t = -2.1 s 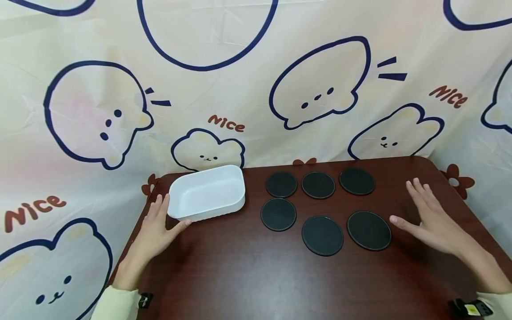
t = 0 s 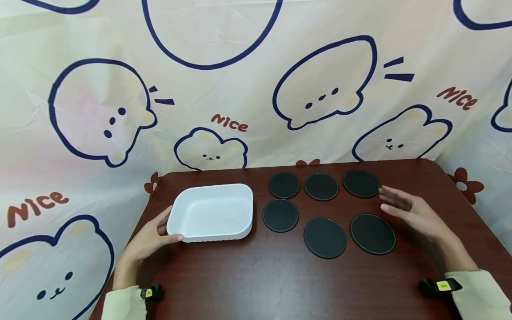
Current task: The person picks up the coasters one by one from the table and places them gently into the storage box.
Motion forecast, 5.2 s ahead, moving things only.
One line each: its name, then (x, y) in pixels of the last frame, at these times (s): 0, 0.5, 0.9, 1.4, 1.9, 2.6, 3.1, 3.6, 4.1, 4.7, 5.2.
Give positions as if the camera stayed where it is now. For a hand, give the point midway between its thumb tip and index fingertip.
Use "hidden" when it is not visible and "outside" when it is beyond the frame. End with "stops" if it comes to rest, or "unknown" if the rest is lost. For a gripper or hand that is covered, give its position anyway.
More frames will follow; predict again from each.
round black coaster: (373, 234) (373, 234) (373, 234) (373, 234) (376, 233) (376, 214) (363, 207) (349, 204) (333, 200) (315, 197) (297, 197)
right hand: (377, 196) (379, 207) (377, 214) (370, 226) (373, 221) (383, 205) (371, 200) (357, 197) (343, 193) (325, 191) (306, 189)

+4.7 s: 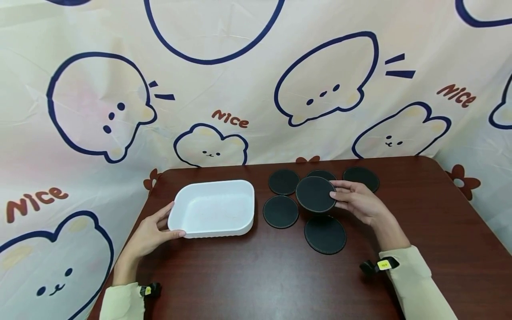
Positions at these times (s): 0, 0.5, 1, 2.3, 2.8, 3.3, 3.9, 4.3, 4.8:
round black coaster: (316, 194) (297, 194) (278, 194) (231, 199) (231, 202) (224, 208) (230, 211) (234, 214) (234, 214)
right hand: (325, 187) (307, 186) (287, 187) (241, 193) (238, 193) (229, 198) (228, 199) (240, 195) (259, 192)

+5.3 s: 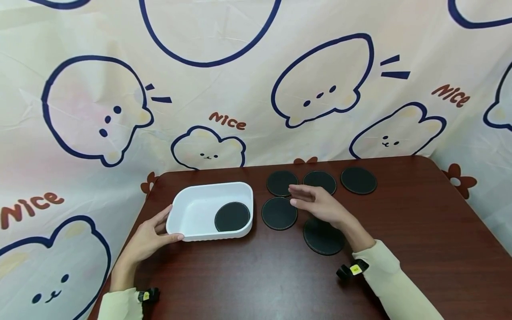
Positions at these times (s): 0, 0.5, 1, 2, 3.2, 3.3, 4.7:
round black coaster: (324, 236) (324, 236) (324, 236) (324, 234) (330, 234) (330, 232) (334, 199)
right hand: (286, 194) (308, 198) (324, 209) (320, 224) (329, 222) (330, 220) (345, 192)

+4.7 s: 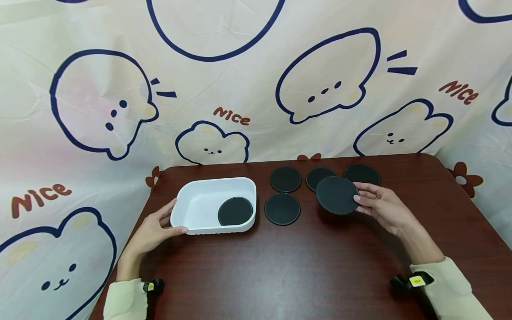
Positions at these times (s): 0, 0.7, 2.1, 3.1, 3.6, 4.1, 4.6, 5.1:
round black coaster: (338, 196) (335, 191) (291, 189) (252, 193) (239, 195) (234, 199) (232, 202) (233, 205)
right hand: (348, 189) (345, 185) (301, 182) (263, 186) (249, 188) (242, 191) (239, 192) (237, 194)

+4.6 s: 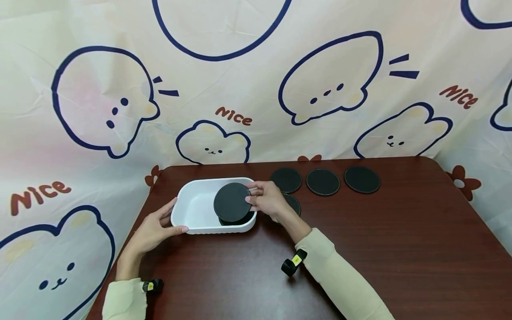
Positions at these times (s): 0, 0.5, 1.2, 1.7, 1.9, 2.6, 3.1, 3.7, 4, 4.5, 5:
right hand: (240, 192) (238, 194) (244, 192) (265, 193) (274, 192) (304, 187) (330, 182) (354, 178) (362, 177) (368, 170) (365, 164)

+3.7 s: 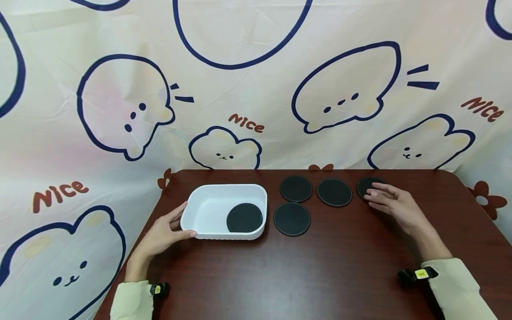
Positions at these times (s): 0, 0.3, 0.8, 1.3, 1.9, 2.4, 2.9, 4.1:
round black coaster: (373, 188) (373, 188) (373, 188) (373, 188) (375, 191) (379, 193) (386, 197) (385, 197)
right hand: (368, 188) (376, 188) (383, 181) (379, 174) (374, 184) (381, 187) (392, 191) (396, 191)

